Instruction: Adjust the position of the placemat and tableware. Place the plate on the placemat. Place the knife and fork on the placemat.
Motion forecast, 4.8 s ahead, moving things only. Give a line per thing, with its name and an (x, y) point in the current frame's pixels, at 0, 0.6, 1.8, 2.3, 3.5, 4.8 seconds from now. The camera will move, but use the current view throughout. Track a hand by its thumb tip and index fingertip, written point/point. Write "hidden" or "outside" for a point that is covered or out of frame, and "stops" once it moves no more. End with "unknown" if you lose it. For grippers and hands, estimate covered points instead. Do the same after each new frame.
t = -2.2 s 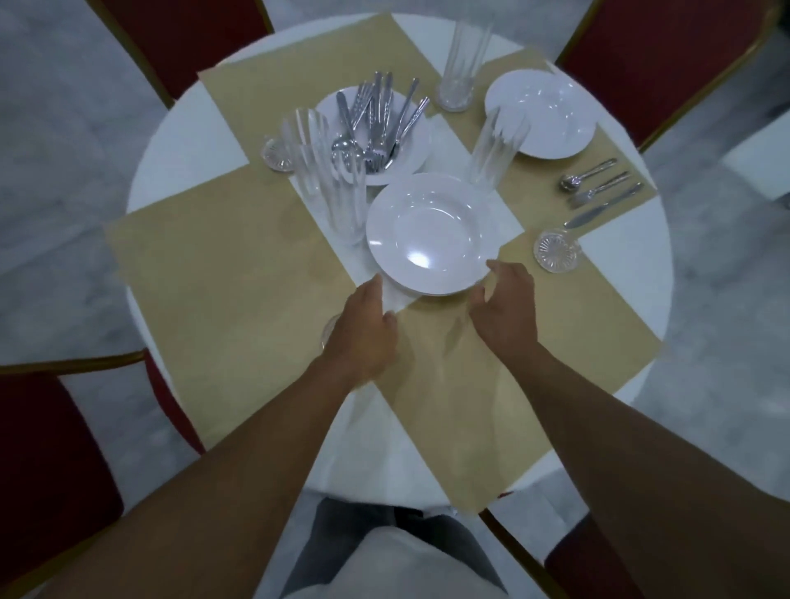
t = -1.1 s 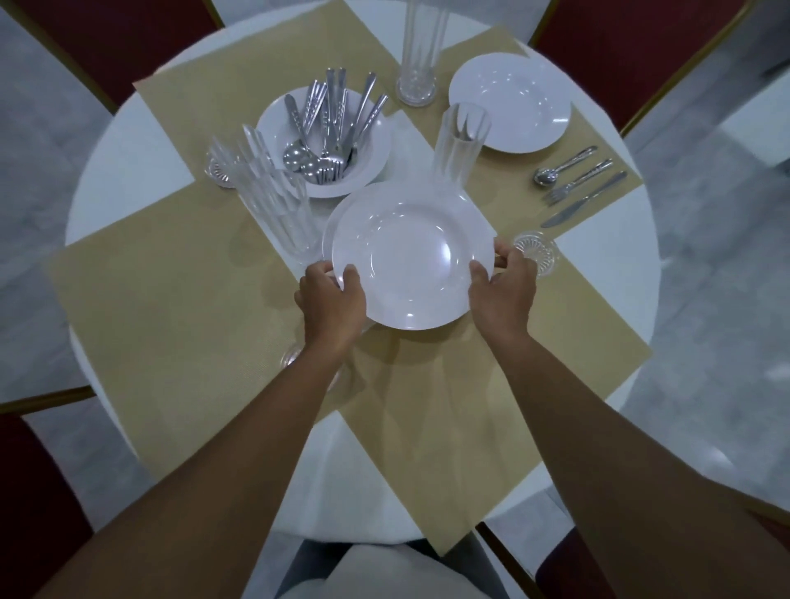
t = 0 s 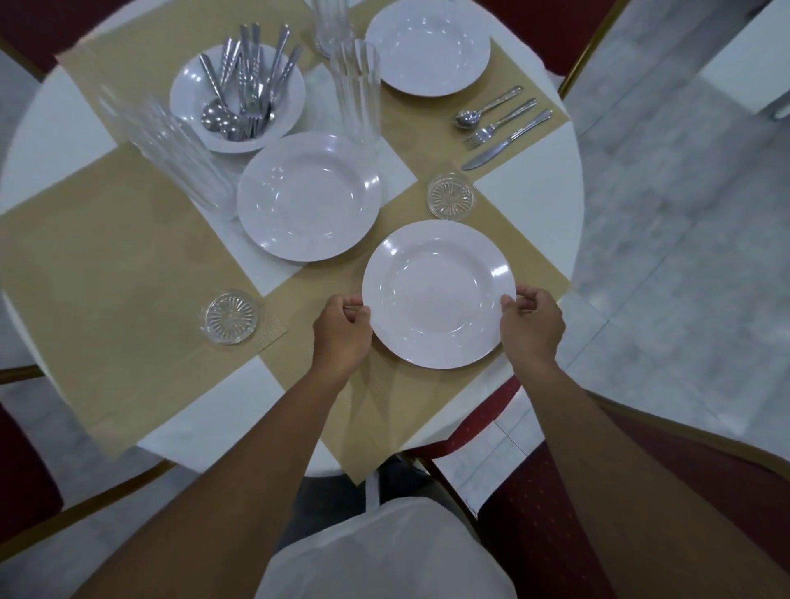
silver table knife: hidden hidden hidden hidden (237, 31) (330, 399)
silver fork: hidden hidden hidden hidden outside (227, 394)
left hand: (363, 307)/(360, 301) (328, 253)/(334, 242) (201, 51)/(205, 56) (261, 84)/(243, 77) outside (228, 382)/(219, 389)
right hand: (510, 296)/(517, 289) (462, 265)/(452, 242) (292, 121)/(280, 109) (282, 81)/(279, 76) (240, 26)/(250, 46) (344, 409)/(342, 402)

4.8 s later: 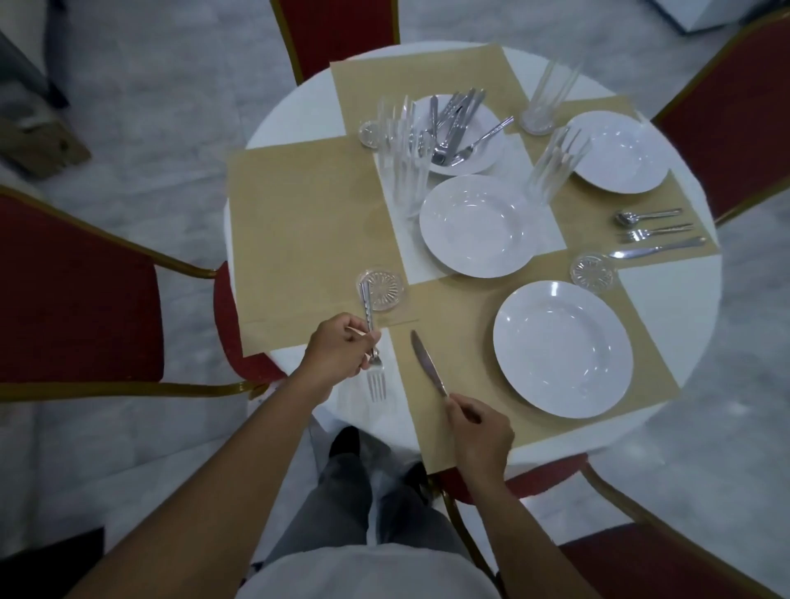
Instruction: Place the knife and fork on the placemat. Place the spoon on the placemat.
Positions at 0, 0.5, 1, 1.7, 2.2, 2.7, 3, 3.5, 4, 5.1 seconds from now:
silver table knife: (442, 387) (421, 384) (422, 388) stops
silver fork: (372, 342) (373, 355) (373, 359) (406, 373) (446, 374) (442, 384) (441, 387) (439, 386) (441, 392) (441, 392)
left hand: (378, 333)/(366, 336) (379, 346)/(369, 349) (381, 352)/(370, 355) (415, 377)/(409, 376) (393, 359)/(378, 321) (417, 410)/(390, 350) (416, 411)/(391, 350) (415, 410)/(392, 349) (368, 323)/(374, 306) (381, 205)/(373, 165)
right hand: (451, 400)/(449, 395) (428, 397)/(428, 396) (426, 398)/(425, 399) (433, 366)/(416, 345) (456, 379)/(452, 381) (448, 392)/(448, 392) (447, 396)/(447, 397) (446, 393)/(446, 397) (434, 352)/(428, 345) (449, 131)/(433, 125)

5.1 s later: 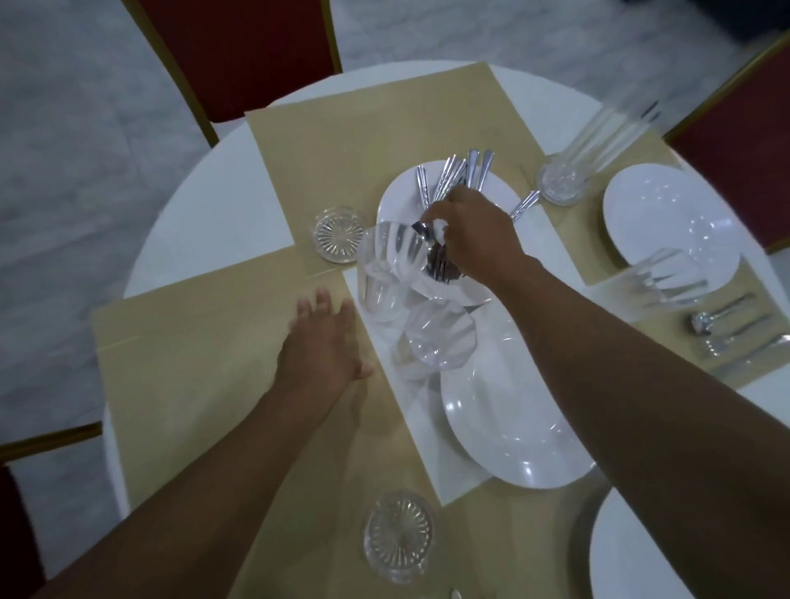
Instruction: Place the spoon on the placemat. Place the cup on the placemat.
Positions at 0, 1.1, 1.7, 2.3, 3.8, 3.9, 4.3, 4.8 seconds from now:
silver spoon: hidden (511, 243) outside outside stops
tall clear glass: (642, 288) (642, 288) (642, 288) (642, 288) (642, 288) (642, 288) (642, 288) (712, 309)
left hand: (369, 360)/(345, 292) (365, 353)/(345, 311) outside outside (436, 523)/(432, 477) (447, 494)/(438, 447) (495, 486)/(438, 407) (489, 487)/(438, 406)
right hand: (455, 231)/(428, 220) (519, 255)/(516, 252) outside outside (580, 534)/(564, 515) (592, 497)/(579, 475) (626, 352)/(680, 336) (704, 329)/(742, 312)

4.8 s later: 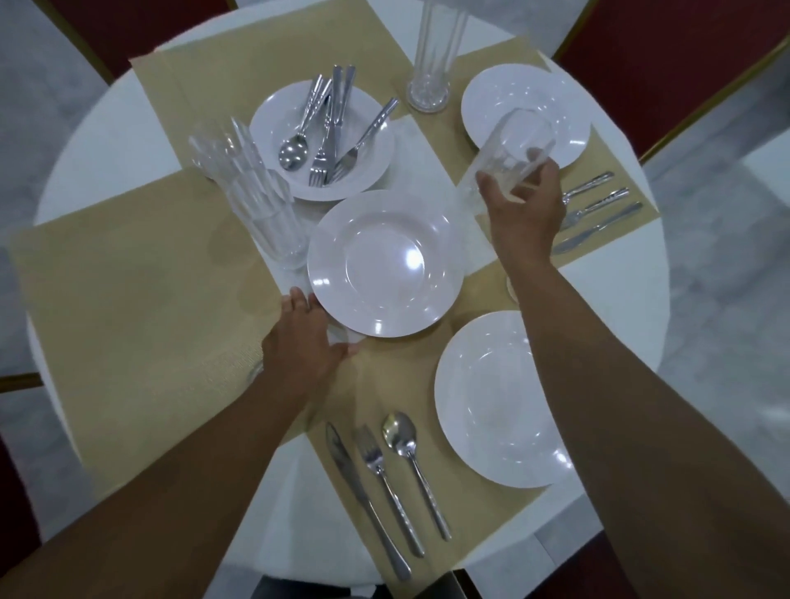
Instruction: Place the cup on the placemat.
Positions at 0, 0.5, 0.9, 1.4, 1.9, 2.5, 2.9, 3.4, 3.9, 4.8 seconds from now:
silver spoon: (417, 472) (417, 472) (417, 472) (417, 472) (417, 472) (417, 472) (417, 472) (417, 472) (407, 456) (415, 467)
tall clear glass: (505, 161) (580, 240) (565, 254) (559, 259) (552, 257) stops
left hand: (357, 346)/(311, 288) (357, 348)/(310, 298) (355, 346)/(306, 292) (352, 349)/(306, 295) (397, 384)/(397, 366) (439, 414)/(430, 424) (434, 409)/(425, 414) (351, 496)/(346, 463) (401, 570)/(357, 495) (376, 551)/(342, 496)
right hand: (485, 172)/(526, 158) (565, 246)/(603, 235) (551, 267)/(590, 249) (539, 277)/(591, 255) (592, 383)/(608, 364) (603, 410)/(599, 388) (601, 407)/(601, 385) (450, 483)/(442, 471) (386, 505)/(386, 494) (423, 499)/(420, 498)

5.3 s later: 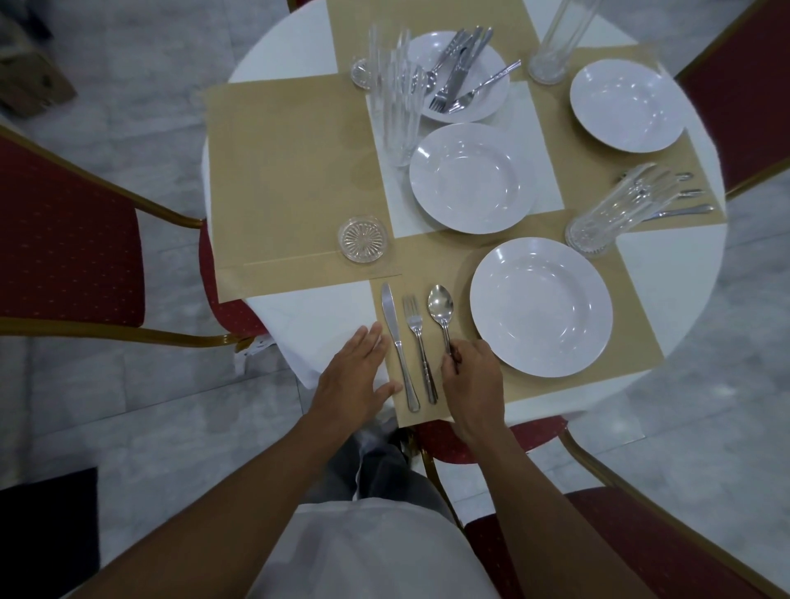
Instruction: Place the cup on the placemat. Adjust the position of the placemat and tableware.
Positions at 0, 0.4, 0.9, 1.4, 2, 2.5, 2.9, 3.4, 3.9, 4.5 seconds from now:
left hand: (402, 377)/(386, 327) (399, 378)/(385, 328) (364, 362)/(363, 322) (258, 313)/(261, 273) (143, 243)/(160, 207) (133, 159)/(163, 133) (144, 127)/(181, 112) (135, 64)/(178, 51) (251, 49)/(290, 49) (444, 32)/(457, 53)
right hand: (450, 352)/(448, 350) (450, 355)/(449, 353) (413, 357)/(410, 343) (283, 317)/(294, 287) (181, 245)/(203, 220) (191, 173)/(227, 163) (191, 147)/(227, 156) (178, 96)/(210, 110) (265, 93)/(291, 110) (354, 153)/(378, 172)

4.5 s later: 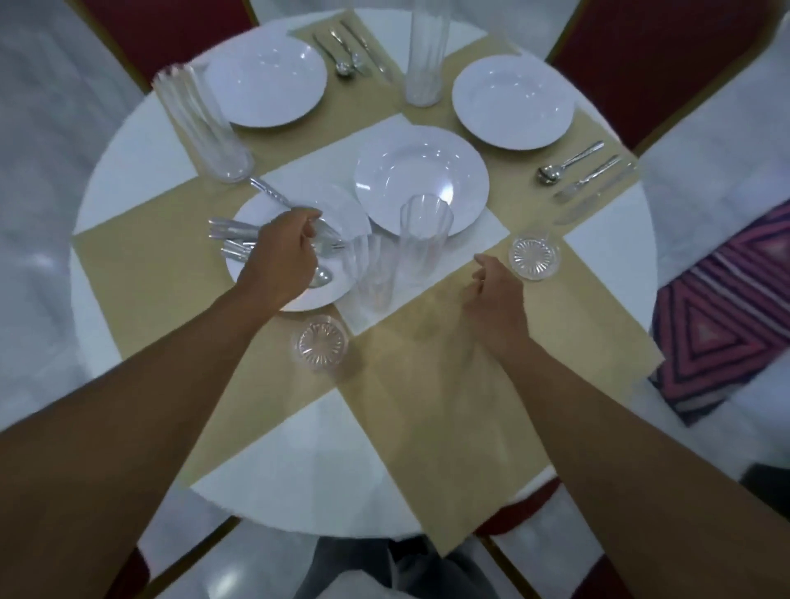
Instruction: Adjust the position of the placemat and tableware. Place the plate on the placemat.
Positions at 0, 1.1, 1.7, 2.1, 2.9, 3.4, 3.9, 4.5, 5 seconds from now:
white plate: (421, 180) (525, 152) (543, 326) (522, 355) (522, 362) stops
silver table knife: hidden hidden (269, 235) (269, 235) (269, 235) (269, 235) (282, 237) (259, 210) (240, 237)
left hand: (299, 232)/(320, 211) (469, 103)/(460, 95) (462, 317)/(473, 312) (443, 354)/(452, 342) (437, 358)/(439, 334) (294, 295)/(307, 284) (264, 222)/(272, 224) (238, 202)/(246, 212) (226, 242)/(232, 245)
right hand: (480, 283)/(479, 258) (559, 213)/(563, 211) (607, 373)/(603, 389) (596, 389)/(589, 385) (566, 384)/(564, 363) (358, 362)/(346, 354) (285, 302)/(274, 295) (284, 262)/(271, 267) (286, 248)/(275, 255)

